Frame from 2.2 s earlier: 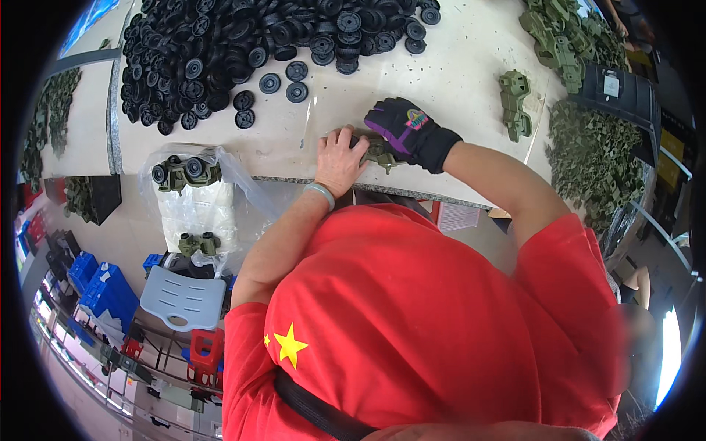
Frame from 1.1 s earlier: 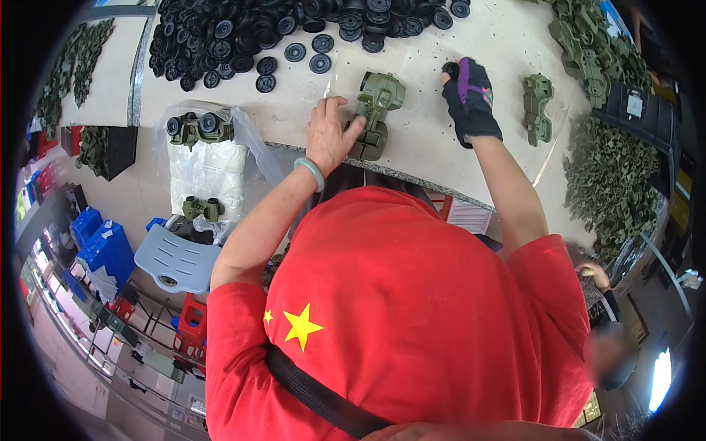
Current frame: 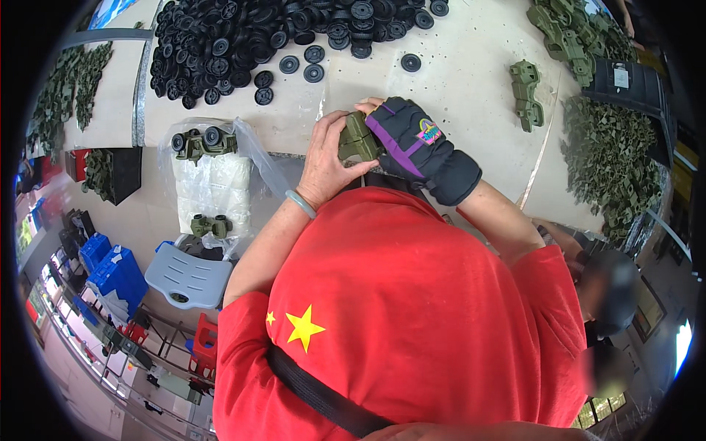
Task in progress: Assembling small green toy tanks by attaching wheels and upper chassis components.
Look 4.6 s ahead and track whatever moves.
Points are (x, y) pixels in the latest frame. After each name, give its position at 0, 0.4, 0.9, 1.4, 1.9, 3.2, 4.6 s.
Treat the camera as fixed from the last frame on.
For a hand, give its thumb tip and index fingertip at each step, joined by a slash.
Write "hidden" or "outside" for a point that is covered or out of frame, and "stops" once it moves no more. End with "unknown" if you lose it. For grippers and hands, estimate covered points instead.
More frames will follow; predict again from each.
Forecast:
green toy vehicle body: (360, 139) (360, 151) (359, 141) (352, 147) (356, 143) (372, 122) (370, 122)
left hand: (370, 163)/(350, 116) (365, 176)/(352, 127) (364, 166)/(328, 105) (353, 162)/(326, 121) (359, 155)/(331, 113) (359, 141)/(364, 111) (368, 136)/(365, 114)
right hand: (368, 153)/(360, 110) (372, 173)/(360, 127) (363, 146)/(365, 115) (351, 158)/(361, 115) (359, 149)/(367, 114) (413, 74)/(416, 62) (375, 104)/(372, 90)

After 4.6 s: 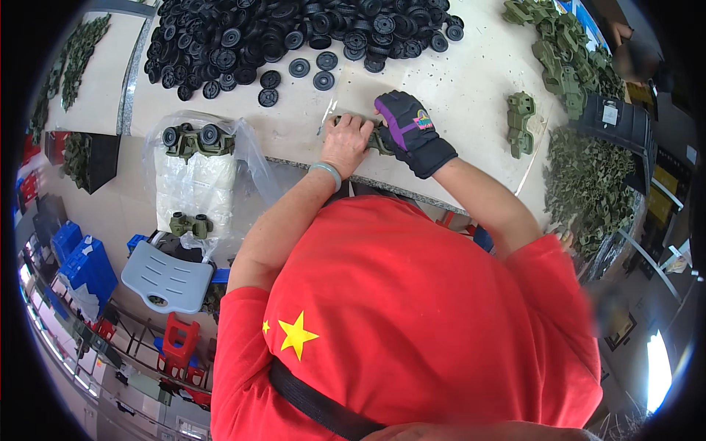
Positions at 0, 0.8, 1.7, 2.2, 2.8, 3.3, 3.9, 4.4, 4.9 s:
green toy vehicle body: (372, 137) (372, 134) (377, 134) (373, 135) (372, 136) (375, 138) (385, 140) (390, 147) (393, 150)
black toy wheel: hidden hidden hidden (398, 140) (400, 142) (396, 134) (390, 124) (392, 133) (400, 150)
left hand: (366, 150)/(367, 128) (366, 149)/(368, 128) (368, 146)/(370, 124) (360, 144)/(365, 122) (358, 145)/(362, 123) (360, 147)/(365, 126) (374, 163)/(370, 133) (372, 172)/(371, 136) (386, 178)/(375, 112)
right hand: (380, 121)/(379, 107) (387, 116)/(388, 105) (376, 121)/(374, 106) (397, 146)/(390, 122) (394, 140)/(398, 125) (394, 141)/(400, 126) (418, 158)/(413, 124) (402, 172)/(422, 132) (397, 168)/(415, 136)

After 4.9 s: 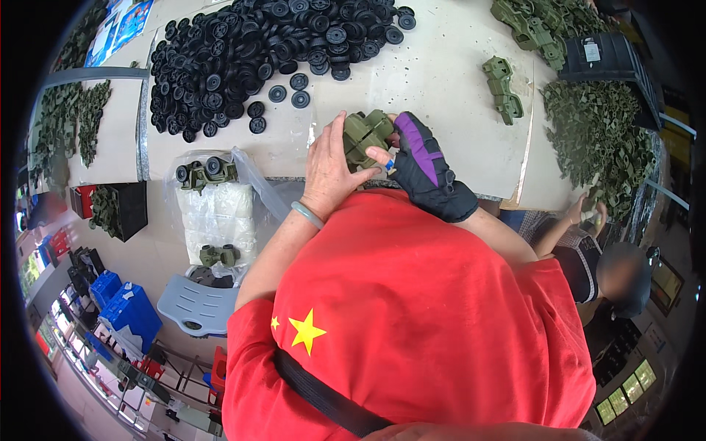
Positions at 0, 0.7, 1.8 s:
green toy vehicle body: (366, 140) (364, 177) (350, 159)
black toy wheel: (356, 134) (368, 152) hidden
left hand: (371, 170)/(341, 111) (366, 206)/(356, 139) (370, 172)/(364, 129)
right hand: (369, 154)/(383, 123) (379, 194)/(377, 153) (383, 169)/(380, 141)

